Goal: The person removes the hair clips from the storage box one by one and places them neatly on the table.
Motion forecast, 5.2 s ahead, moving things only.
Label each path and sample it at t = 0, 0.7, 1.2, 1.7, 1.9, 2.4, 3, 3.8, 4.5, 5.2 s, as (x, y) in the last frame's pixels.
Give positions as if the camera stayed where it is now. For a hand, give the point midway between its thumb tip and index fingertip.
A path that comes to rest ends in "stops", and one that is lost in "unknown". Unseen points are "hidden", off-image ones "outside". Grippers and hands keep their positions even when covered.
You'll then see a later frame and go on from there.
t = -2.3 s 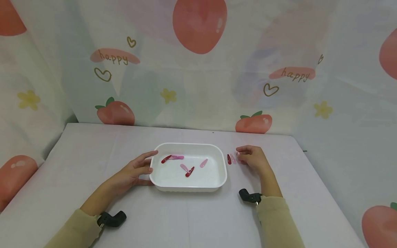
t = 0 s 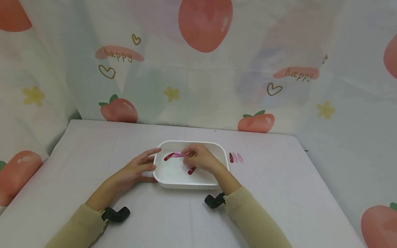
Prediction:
light pink hair clip: (187, 165) (186, 163) (193, 153) (212, 145) (215, 144) (216, 143) (228, 139) (243, 140) (247, 149) (245, 155)
right hand: (190, 158) (191, 163) (197, 153) (215, 143) (218, 142) (220, 140) (233, 138) (248, 137) (254, 145) (252, 151)

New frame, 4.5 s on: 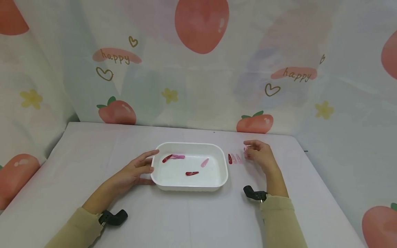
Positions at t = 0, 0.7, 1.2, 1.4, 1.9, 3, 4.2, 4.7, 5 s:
light pink hair clip: (246, 150) (244, 156) stops
red hair clip: (192, 174) (192, 174) (192, 174) (192, 174) (192, 174) (192, 174) (191, 174) (195, 163) (193, 159)
right hand: (252, 146) (251, 152) (250, 153) (250, 153) (246, 142) (200, 160) (193, 172) (193, 158) (196, 153)

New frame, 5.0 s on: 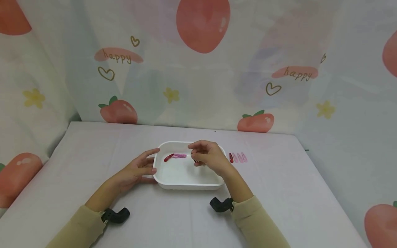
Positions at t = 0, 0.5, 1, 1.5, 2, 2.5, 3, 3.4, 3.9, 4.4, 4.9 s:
red hair clip: (195, 158) (193, 158) (196, 153) (204, 147) (220, 142) (233, 139) (241, 140) (248, 143) (250, 149) (249, 155) (249, 157)
right hand: (198, 152) (198, 154) (202, 146) (209, 145) (225, 139) (238, 135) (246, 136) (253, 138) (257, 143) (255, 149) (255, 151)

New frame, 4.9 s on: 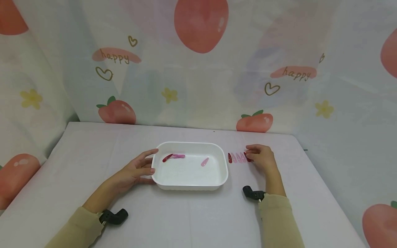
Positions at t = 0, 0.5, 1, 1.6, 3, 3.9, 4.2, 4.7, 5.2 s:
light pink hair clip: (205, 162) (205, 162) (205, 162) (205, 162) (199, 164) (206, 152) (215, 147) (231, 143) (244, 142)
right hand: (254, 151) (250, 144) (228, 141) (204, 146) (198, 162) (212, 152) (221, 147) (236, 141) (249, 140)

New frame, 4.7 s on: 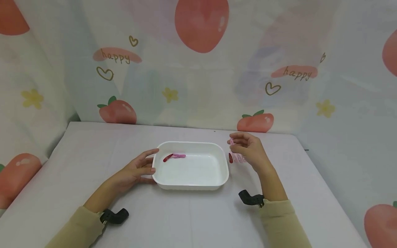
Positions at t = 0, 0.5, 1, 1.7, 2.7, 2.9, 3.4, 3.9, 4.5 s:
light pink hair clip: (232, 143) (244, 141) (250, 146) (254, 154) (254, 156) stops
right hand: (237, 141) (249, 139) (256, 143) (259, 151) (262, 151) (258, 145) (234, 143) (203, 148) (186, 148)

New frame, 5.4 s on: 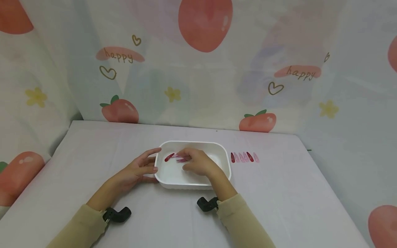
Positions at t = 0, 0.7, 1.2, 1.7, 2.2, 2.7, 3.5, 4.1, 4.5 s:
magenta hair clip: (182, 160) (186, 168) (187, 162) (190, 160) (191, 152) (199, 149) (205, 145) (215, 152) (221, 152)
right hand: (188, 161) (188, 171) (188, 158) (191, 151) (194, 148) (204, 143) (209, 140) (220, 147) (226, 147)

